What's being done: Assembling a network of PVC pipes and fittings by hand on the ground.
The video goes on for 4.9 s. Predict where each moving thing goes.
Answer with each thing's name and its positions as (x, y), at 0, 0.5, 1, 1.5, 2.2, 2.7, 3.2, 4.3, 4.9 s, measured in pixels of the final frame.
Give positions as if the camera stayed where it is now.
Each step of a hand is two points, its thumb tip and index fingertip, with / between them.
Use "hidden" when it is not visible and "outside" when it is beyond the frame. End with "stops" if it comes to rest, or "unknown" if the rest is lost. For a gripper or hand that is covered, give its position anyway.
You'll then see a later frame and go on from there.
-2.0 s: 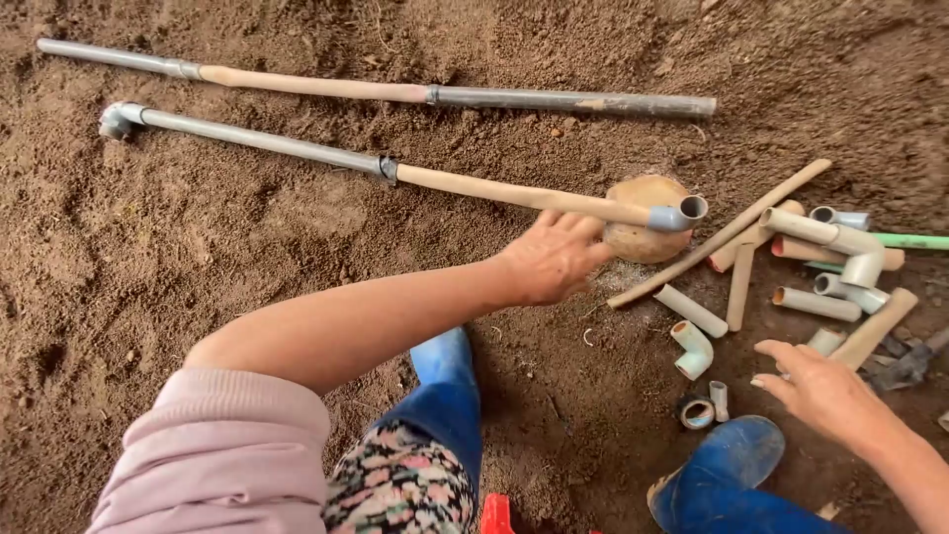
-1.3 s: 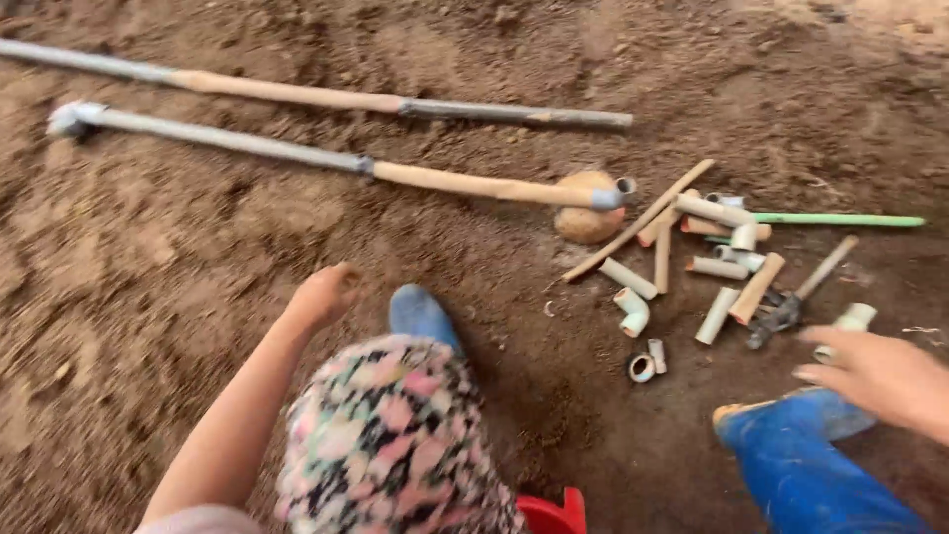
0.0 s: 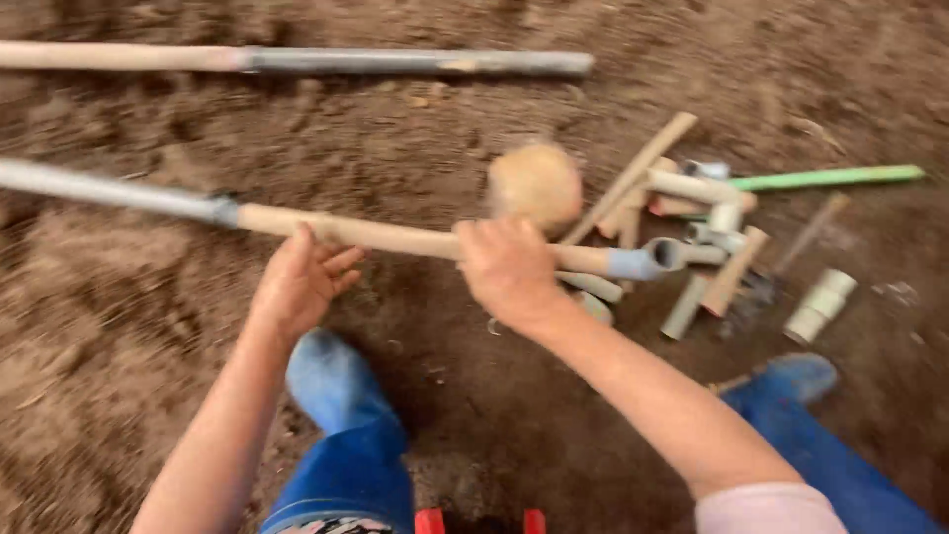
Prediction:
long grey and tan pipe with elbow end: (225, 211) (335, 210) (293, 207) (179, 238) (395, 374) outside outside outside outside
blue-grey elbow fitting: (647, 260) (646, 246) (772, 234) (814, 224) stops
black wrapping strip: (222, 209) (338, 209) (292, 205) (172, 238) (385, 379) outside outside outside outside
left hand: (297, 225)/(315, 220) (325, 198)/(342, 199) (321, 204)/(332, 210) (319, 215)/(324, 226) (375, 226)/(400, 223) (602, 301)/(579, 284) (644, 240)/(593, 226) (648, 258)/(638, 223) (661, 335)/(641, 322)
right hand: (469, 256)/(470, 240) (621, 255)/(659, 220) (787, 228)/(778, 224) (420, 272)/(407, 227) (647, 313)/(650, 277) (764, 331)/(738, 298) (723, 316)/(707, 300) (692, 332)/(696, 287) (694, 327)/(691, 294)

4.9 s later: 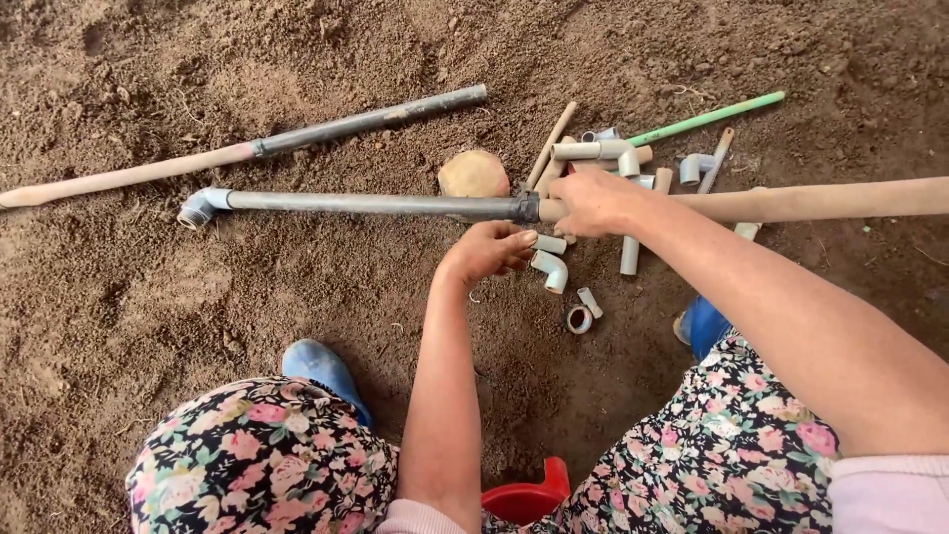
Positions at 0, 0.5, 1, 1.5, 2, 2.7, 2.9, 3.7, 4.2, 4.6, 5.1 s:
long grey and tan pipe with elbow end: (526, 208) (532, 220) (535, 172) (537, 172) (536, 177) (537, 187) (535, 186) (534, 201) (535, 191) stops
black wrapping strip: (525, 212) (523, 189) (520, 160) (537, 200) (538, 186) (539, 189) (536, 192) (537, 205) (536, 195) stops
left hand: (533, 240)/(528, 244) (543, 193)/(529, 209) (535, 175)/(534, 185) (534, 283)/(527, 271) (532, 184)/(538, 203) (529, 181)/(532, 183) (539, 207)/(539, 178) (539, 221)/(537, 187) (525, 226)/(520, 213) (540, 215)/(540, 215) (537, 209)/(533, 215)
right hand: (560, 228)/(556, 210) (560, 252)/(565, 230) (586, 174)/(548, 151) (591, 176)/(543, 152) (590, 183)/(539, 154) (592, 187)/(542, 168) (589, 189)/(550, 176) (575, 219)/(526, 177) (571, 205)/(533, 176) (569, 213)/(534, 182) (567, 206)/(539, 174)

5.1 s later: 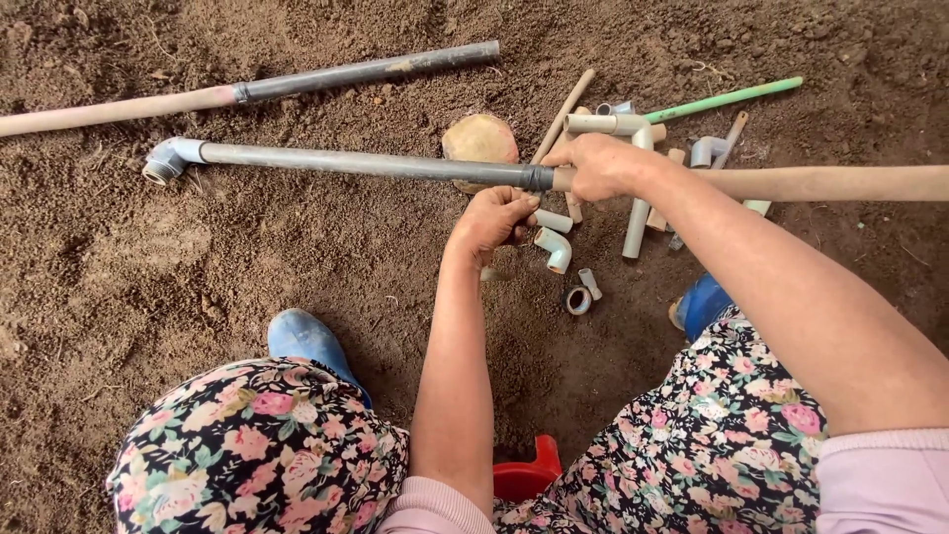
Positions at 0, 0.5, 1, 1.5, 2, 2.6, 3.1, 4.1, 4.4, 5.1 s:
long grey and tan pipe with elbow end: (538, 178) (520, 174) (515, 180) (527, 180) (519, 177) (530, 163) (528, 171) (508, 184) (517, 184) (520, 183)
black wrapping strip: (537, 181) (522, 176) (515, 163) (526, 182) (520, 181) (531, 166) hidden hidden (517, 183) (522, 186)
left hand: (537, 197)/(531, 202) (518, 153)/(514, 147) (502, 142)/(493, 114) (512, 204)/(504, 209) (513, 197)/(520, 185) (542, 189)/(538, 200) (540, 169)/(540, 190) (512, 153)/(514, 171) (505, 170)/(501, 185) (528, 201)/(529, 203)
right hand: (571, 196)/(543, 161) (575, 184)/(538, 168) (572, 183)/(532, 177) (577, 195)/(529, 161) (552, 206)/(525, 166) (556, 179)/(536, 145) (584, 173)/(538, 156) (547, 189)/(523, 170) (564, 186)/(520, 159) (550, 199)/(517, 166)

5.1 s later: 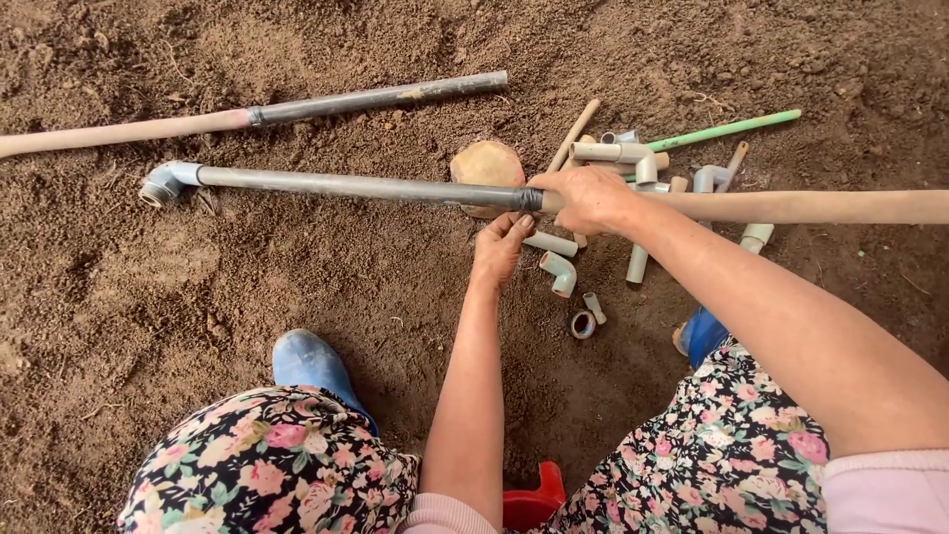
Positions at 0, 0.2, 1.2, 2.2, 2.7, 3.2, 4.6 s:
long grey and tan pipe with elbow end: (529, 199) (533, 191) (535, 195) (526, 197) (525, 205) (526, 208) (500, 199)
black wrapping strip: (529, 200) (534, 193) (538, 195) (526, 196) (530, 207) (528, 208) (503, 200)
left hand: (536, 215)/(536, 217) (536, 211)/(540, 217) (527, 190)/(539, 210) (523, 194)/(513, 206) (525, 198)/(516, 205) (509, 196)/(513, 191) (489, 190)/(494, 194)
right hand: (559, 215)/(526, 182) (558, 208)/(532, 176) (561, 206)/(534, 181) (548, 207)/(531, 183) (552, 221)/(516, 187) (544, 230)/(512, 195) (512, 202)/(505, 201)

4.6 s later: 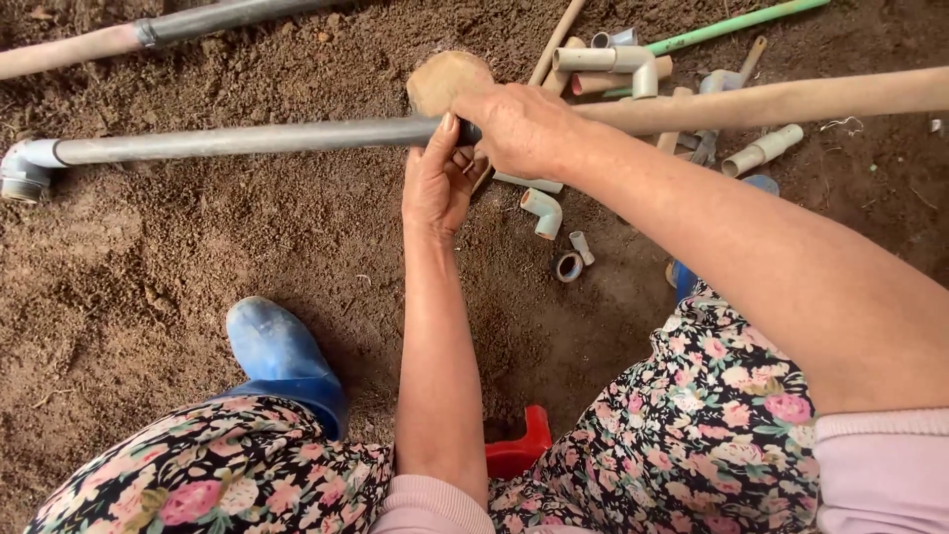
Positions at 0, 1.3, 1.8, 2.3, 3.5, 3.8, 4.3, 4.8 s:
long grey and tan pipe with elbow end: (463, 131) (441, 114) stops
black wrapping strip: (467, 132) (441, 114) stops
white pipe piece with elbows: (620, 59) (620, 59) (620, 59) (608, 75) (648, 98) stops
short tan pipe with red end: (612, 80) (612, 80) (612, 80) (612, 80) (612, 80) (609, 86) (598, 95) (586, 189)
left hand: (448, 120)/(456, 124) (427, 95)/(423, 104) (424, 89)/(421, 92) (425, 87)/(424, 90) (421, 88)/(419, 92) (423, 90)/(418, 94) stops
right hand: (476, 135)/(468, 134) (663, 209)/(645, 169) (643, 194)/(640, 178) (602, 109)/(605, 116) (583, 134)/(584, 109) (565, 136)/(574, 121) (556, 124)/(555, 115) (526, 198)/(521, 190)

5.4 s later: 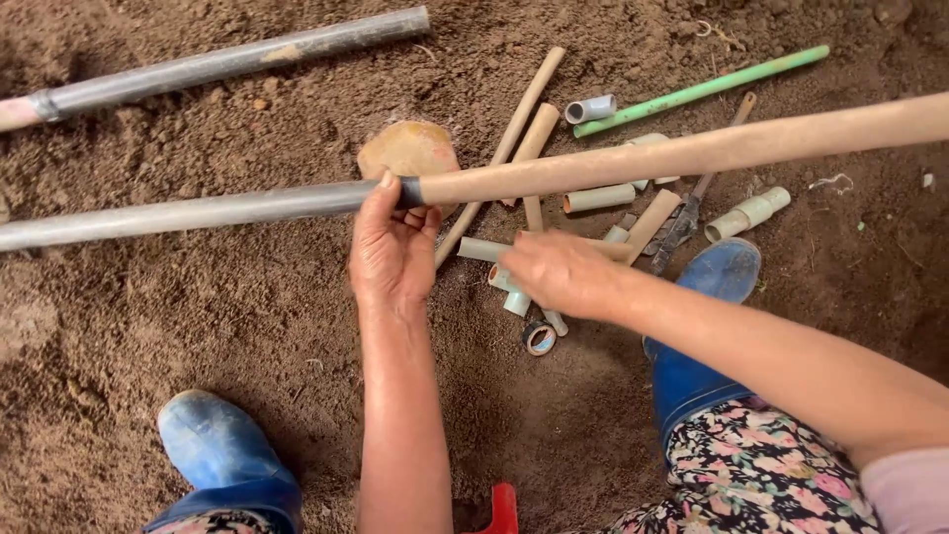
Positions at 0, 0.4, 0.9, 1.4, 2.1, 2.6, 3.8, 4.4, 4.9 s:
long grey and tan pipe with elbow end: (409, 191) (431, 211) (459, 228) (426, 275) (406, 233) (385, 214) (412, 171) (400, 179) (400, 176)
black wrapping strip: (409, 191) (436, 206) (461, 226) (417, 289) (406, 229) hidden (408, 175) (400, 181) (400, 180)
short tan pipe with red end: (581, 249) (566, 246) (549, 242) stops
left hand: (386, 176)/(390, 182) (418, 193)/(414, 190) (449, 210)/(438, 198) (395, 297)/(379, 248) (394, 229)/(375, 208) (369, 198)/(364, 180) (371, 197)/(368, 196) (397, 204)/(392, 202) (402, 205)/(397, 198)
right hand: (513, 262)/(519, 269) (461, 235)/(418, 187) (483, 261)/(463, 205) (485, 281)/(440, 230) (440, 245)/(411, 223) (407, 186)/(416, 215) (433, 186)/(434, 165) (424, 190)/(413, 166) (426, 188)/(412, 165)

